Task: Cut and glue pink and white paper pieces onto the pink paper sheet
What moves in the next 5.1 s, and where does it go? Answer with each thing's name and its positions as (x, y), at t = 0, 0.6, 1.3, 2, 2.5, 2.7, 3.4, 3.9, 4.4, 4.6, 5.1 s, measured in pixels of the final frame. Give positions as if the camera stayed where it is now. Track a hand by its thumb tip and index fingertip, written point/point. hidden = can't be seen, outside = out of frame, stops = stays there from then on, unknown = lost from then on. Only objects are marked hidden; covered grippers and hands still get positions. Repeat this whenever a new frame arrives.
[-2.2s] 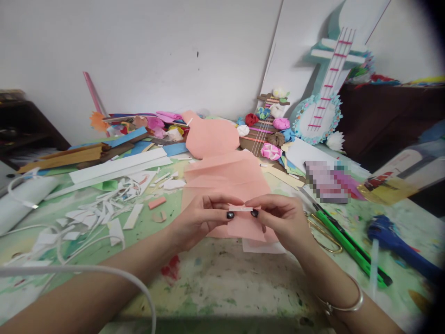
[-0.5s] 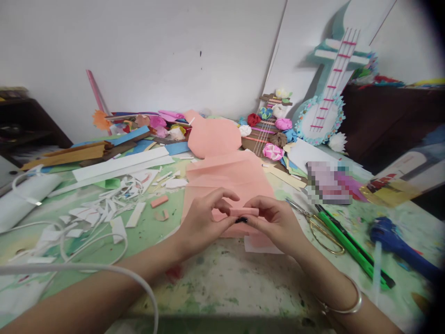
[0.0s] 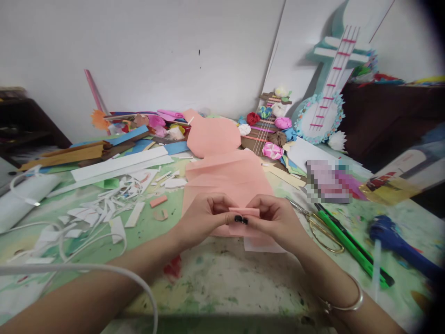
small folded pink paper piece: (243, 214) (243, 213) (243, 213) (246, 213) (245, 208) (243, 208) (242, 214) (235, 205) stops
left hand: (244, 217)/(239, 215) (241, 217)/(237, 211) (235, 213)/(237, 201) (232, 209)/(239, 205) (242, 214)/(242, 211) (240, 214)/(240, 191) (240, 227)/(243, 213) (242, 216)/(232, 213) (240, 212)/(231, 210) (241, 212)/(233, 211) (243, 209)/(235, 208)
right hand: (241, 218)/(249, 220) (245, 216)/(250, 216) (252, 215)/(242, 203) (256, 212)/(247, 206) (245, 210)/(240, 200) (243, 213)/(241, 205) (241, 225)/(242, 207) (239, 219)/(243, 216) (241, 215)/(241, 221) stops

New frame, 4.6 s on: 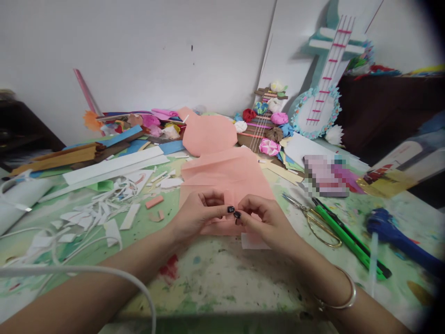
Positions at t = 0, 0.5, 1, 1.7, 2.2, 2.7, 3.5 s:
right hand: (237, 213)/(239, 220) (236, 212)/(240, 220) (237, 215)/(243, 222) (238, 219)/(244, 225) (237, 213)/(239, 208) (234, 216)/(238, 217) (238, 214)/(238, 216)

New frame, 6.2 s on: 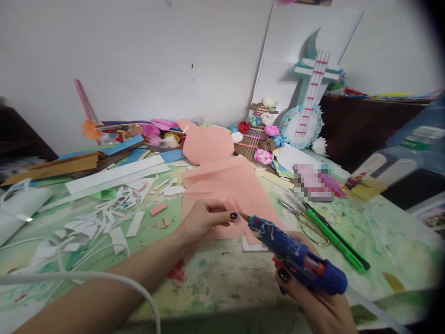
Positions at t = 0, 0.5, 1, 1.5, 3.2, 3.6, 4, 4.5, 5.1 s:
small folded pink paper piece: (233, 210) (233, 211) (233, 211) (232, 210) (226, 204) (225, 205) (229, 211) (231, 219) (237, 223)
blue hot glue gun: hidden (286, 252) (285, 251) (286, 251) hidden (382, 240) (383, 248) stops
left hand: (239, 217)/(238, 218) (241, 219)/(240, 219) (241, 220)/(238, 220) (240, 218)/(237, 219) (233, 206)/(229, 210) (233, 208)/(224, 214) (235, 212)/(232, 209) (242, 225)/(234, 218) (242, 235)/(239, 218)

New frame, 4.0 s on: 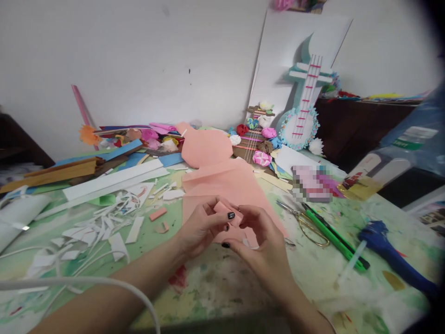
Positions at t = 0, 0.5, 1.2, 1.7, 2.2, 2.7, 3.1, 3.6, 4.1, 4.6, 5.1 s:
small folded pink paper piece: (229, 213) (231, 222) (237, 225) (241, 223) (241, 225) (241, 225) (239, 225) (236, 221) (241, 224) stops
left hand: (235, 215)/(232, 212) (243, 228)/(235, 221) (243, 237)/(239, 220) (245, 233)/(242, 219) (247, 237)/(245, 223) (244, 231)/(244, 211) (241, 218)/(246, 223) (244, 229)/(243, 217) (244, 229)/(245, 221) (242, 228)/(246, 222) (245, 234)/(245, 221)
right hand: (227, 237)/(239, 210) (231, 240)/(243, 220) (239, 235)/(245, 225) (248, 231)/(263, 210) (252, 231)/(261, 216) (250, 233)/(265, 210) (249, 233)/(261, 213) (247, 223)/(243, 216) (252, 225)/(248, 222) (250, 226)/(247, 221) (249, 222)/(249, 217)

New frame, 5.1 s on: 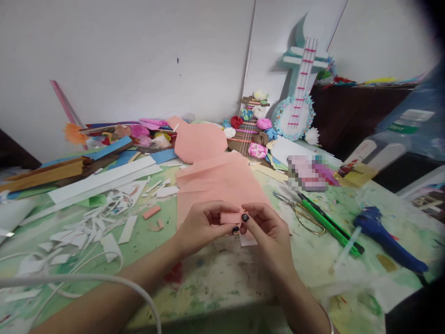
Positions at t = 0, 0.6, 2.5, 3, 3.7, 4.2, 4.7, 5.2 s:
blue hot glue gun: (382, 235) (382, 235) (382, 228) (354, 280) (286, 256) (286, 254) (287, 255) (289, 256)
left hand: (240, 227)/(240, 214) (237, 233)/(239, 224) (236, 214)/(234, 211) (237, 215)/(227, 215) (238, 217)/(232, 219) stops
right hand: (244, 215)/(244, 210) (237, 217)/(237, 220) (373, 236)/(381, 236) (318, 284)/(317, 273) (260, 259)/(259, 263) (260, 257)/(258, 261) (262, 258)/(260, 261) (264, 258)/(262, 258)

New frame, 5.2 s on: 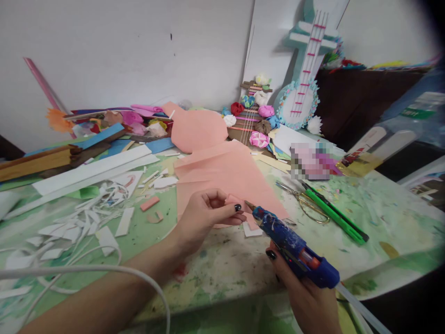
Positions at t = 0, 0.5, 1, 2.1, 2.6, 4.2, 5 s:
small folded pink paper piece: (235, 203) (235, 202) (235, 201) (235, 205) (235, 204) (236, 204) (239, 213)
blue hot glue gun: (295, 246) (299, 246) (304, 247) (288, 249) (288, 249) (396, 212) (396, 212)
right hand: (272, 249)/(270, 249) (276, 250)/(274, 254) (281, 248)/(278, 251) (269, 249)/(265, 249) (271, 248)/(265, 245) (355, 223)/(346, 202) (250, 248)/(262, 207)

